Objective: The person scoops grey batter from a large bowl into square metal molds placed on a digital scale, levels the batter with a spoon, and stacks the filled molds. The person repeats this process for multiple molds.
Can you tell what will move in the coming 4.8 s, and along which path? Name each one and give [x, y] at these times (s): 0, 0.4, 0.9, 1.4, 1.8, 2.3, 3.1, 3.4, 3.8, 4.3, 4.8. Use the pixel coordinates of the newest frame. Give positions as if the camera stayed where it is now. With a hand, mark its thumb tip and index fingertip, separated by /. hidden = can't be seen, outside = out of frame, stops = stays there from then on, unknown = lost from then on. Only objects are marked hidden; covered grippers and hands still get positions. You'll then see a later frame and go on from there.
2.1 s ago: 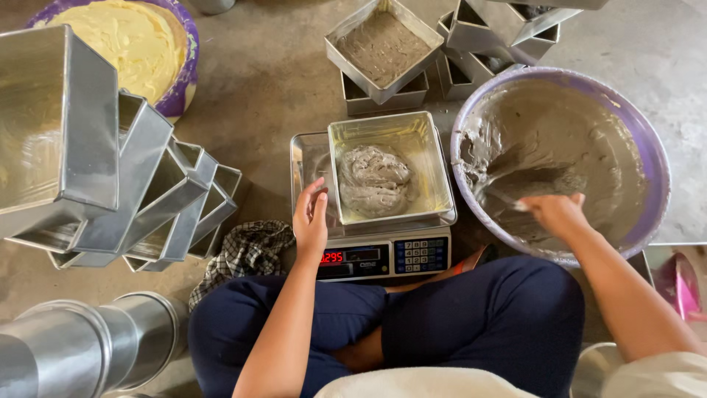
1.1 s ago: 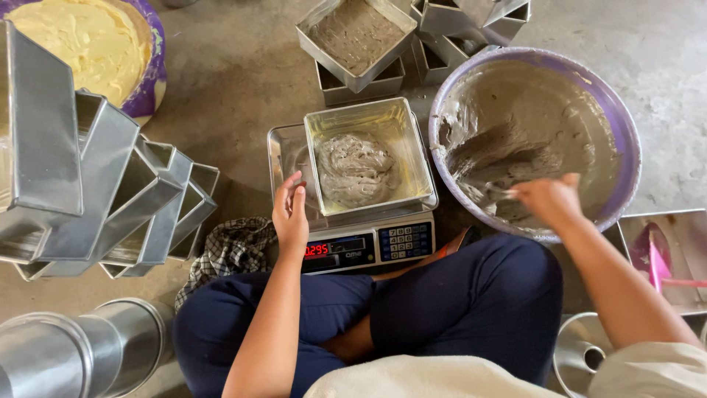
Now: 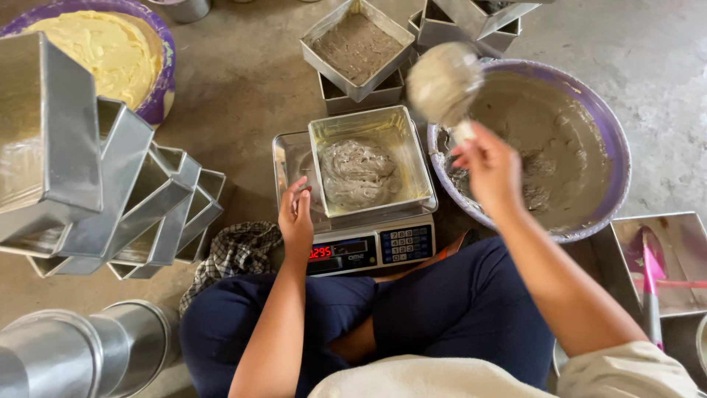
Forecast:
batter-coated white spoon: [455, 111] [418, 115] [525, 190] [469, 169] [417, 129] [446, 95] [510, 210] [474, 154] [413, 179] [459, 134] [525, 195]
right hand: [465, 146]/[464, 126] [436, 151]/[427, 143] [538, 201]/[535, 200] [489, 184]/[476, 187] [437, 164]/[433, 148] [464, 134]/[446, 127] [523, 206]/[524, 203] [497, 168]/[490, 163] [428, 177]/[429, 178] [479, 159]/[466, 165] [536, 198]/[554, 204]

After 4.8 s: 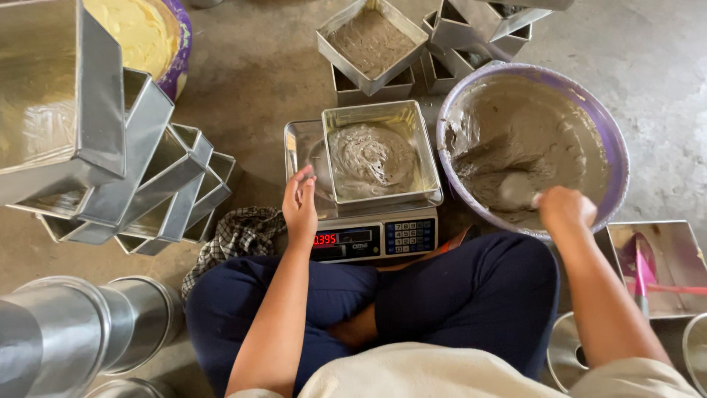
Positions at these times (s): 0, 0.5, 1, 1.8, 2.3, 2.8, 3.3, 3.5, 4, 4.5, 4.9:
batter-coated white spoon: [526, 196] [489, 141] [484, 134] [424, 158] [506, 144] [419, 152] [388, 164] [385, 182] [399, 173] [418, 145] [425, 182]
right hand: [537, 198]/[553, 205] [513, 151]/[504, 150] [497, 149]/[493, 150] [440, 160]/[447, 158] [521, 161]/[521, 173] [440, 163]/[435, 158] [408, 170]/[406, 165] [398, 187]/[393, 178] [416, 176]/[411, 169] [435, 147]/[435, 146] [445, 186]/[446, 182]

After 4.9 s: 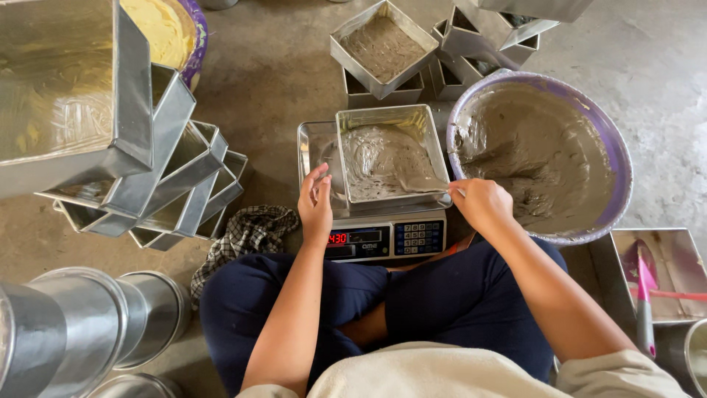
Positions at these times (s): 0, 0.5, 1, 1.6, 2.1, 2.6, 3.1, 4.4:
batter-coated white spoon: [431, 186] [417, 159] [413, 156] [418, 141] [391, 168] [381, 138] [379, 149] [411, 178]
right hand: [451, 191]/[452, 186] [433, 174]/[431, 163] [428, 166]/[425, 156] [435, 142]/[436, 138] [404, 176]/[394, 164] [399, 146]/[397, 139] [391, 158]/[388, 149] [429, 181]/[419, 172]

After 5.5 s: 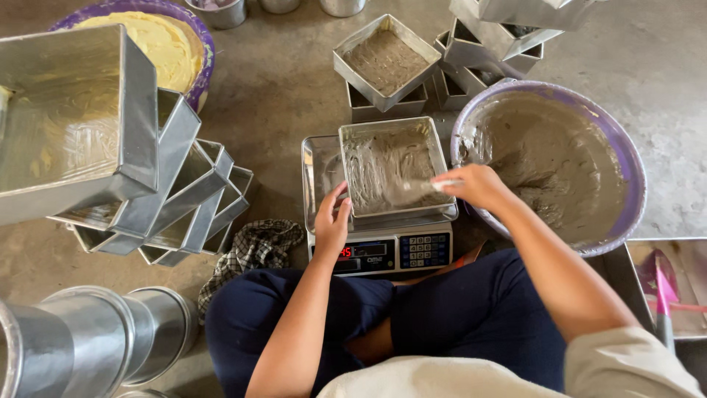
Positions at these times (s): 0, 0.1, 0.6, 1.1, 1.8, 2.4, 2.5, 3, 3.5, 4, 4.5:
batter-coated white spoon: [423, 187] [434, 191] [434, 182] [430, 160] [432, 169] [442, 190] [445, 180] [536, 219] [538, 204] [525, 189] [522, 192]
left hand: [351, 201]/[345, 183] [351, 202]/[348, 184] [349, 198]/[344, 180] [352, 199]/[347, 181] [354, 197]/[348, 178] [348, 198]/[347, 182] [347, 197]/[346, 181] [342, 209]/[338, 192] stops
right hand: [442, 188]/[435, 178] [450, 192]/[442, 182] [452, 185]/[448, 177] [443, 164]/[442, 159] [447, 174]/[446, 168] [452, 187]/[456, 184] [461, 185]/[463, 176] [553, 205]/[557, 198] [559, 212]/[561, 206] [540, 201]/[536, 196] [536, 206]/[533, 199]

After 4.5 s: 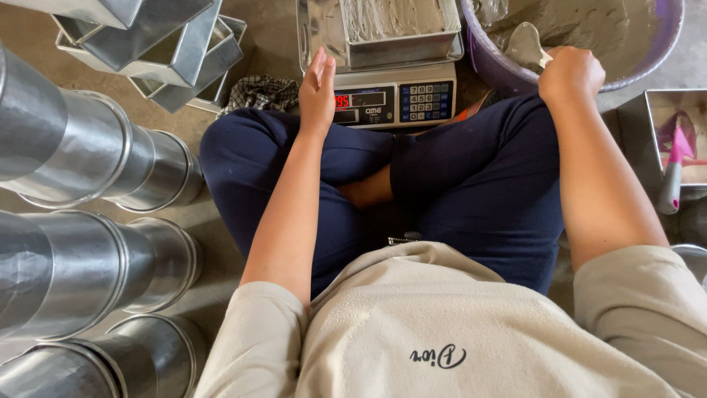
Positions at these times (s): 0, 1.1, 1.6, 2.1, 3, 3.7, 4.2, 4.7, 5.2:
batter-coated white spoon: [535, 52] [517, 25] [491, 29] [427, 9] outside outside outside outside outside
square metal mold with grey batter: [400, 22] [400, 22] [400, 22] [395, 13] outside outside outside stops
left hand: [331, 61]/[321, 49] [298, 60]/[301, 51] [312, 44]/[315, 37] [344, 43]/[335, 40] outside outside [84, 12]/[33, 16] outside outside
right hand: [549, 67]/[546, 62] [538, 45]/[536, 35] [500, 43]/[503, 45] [446, 21]/[446, 16] outside outside outside outside outside

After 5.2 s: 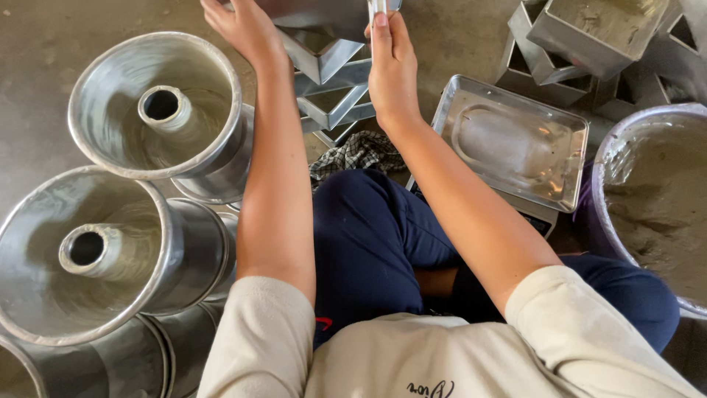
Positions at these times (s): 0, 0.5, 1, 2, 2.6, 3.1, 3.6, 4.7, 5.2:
batter-coated white spoon: [379, 9] [573, 89] [599, 159] [524, 136] [313, 138] [295, 148] [346, 142] [680, 220] [678, 217]
greased square metal mold: [315, 11] [462, 47] [521, 133] stops
left hand: outside [413, 58]/[373, 31] [488, 176]/[460, 150] [447, 157]/[435, 123] [254, 208]/[215, 193] [241, 217]/[197, 205] [277, 207]/[235, 190] [507, 266]/[513, 263] [498, 266]/[500, 262]
right hand: [384, 19]/[370, 38] [570, 112]/[570, 94] [583, 191]/[573, 186] [521, 166]/[508, 166] [329, 168]/[316, 169] [312, 181]/[301, 181] [358, 174]/[345, 177] [672, 237]/[653, 233] [668, 234]/[647, 232]

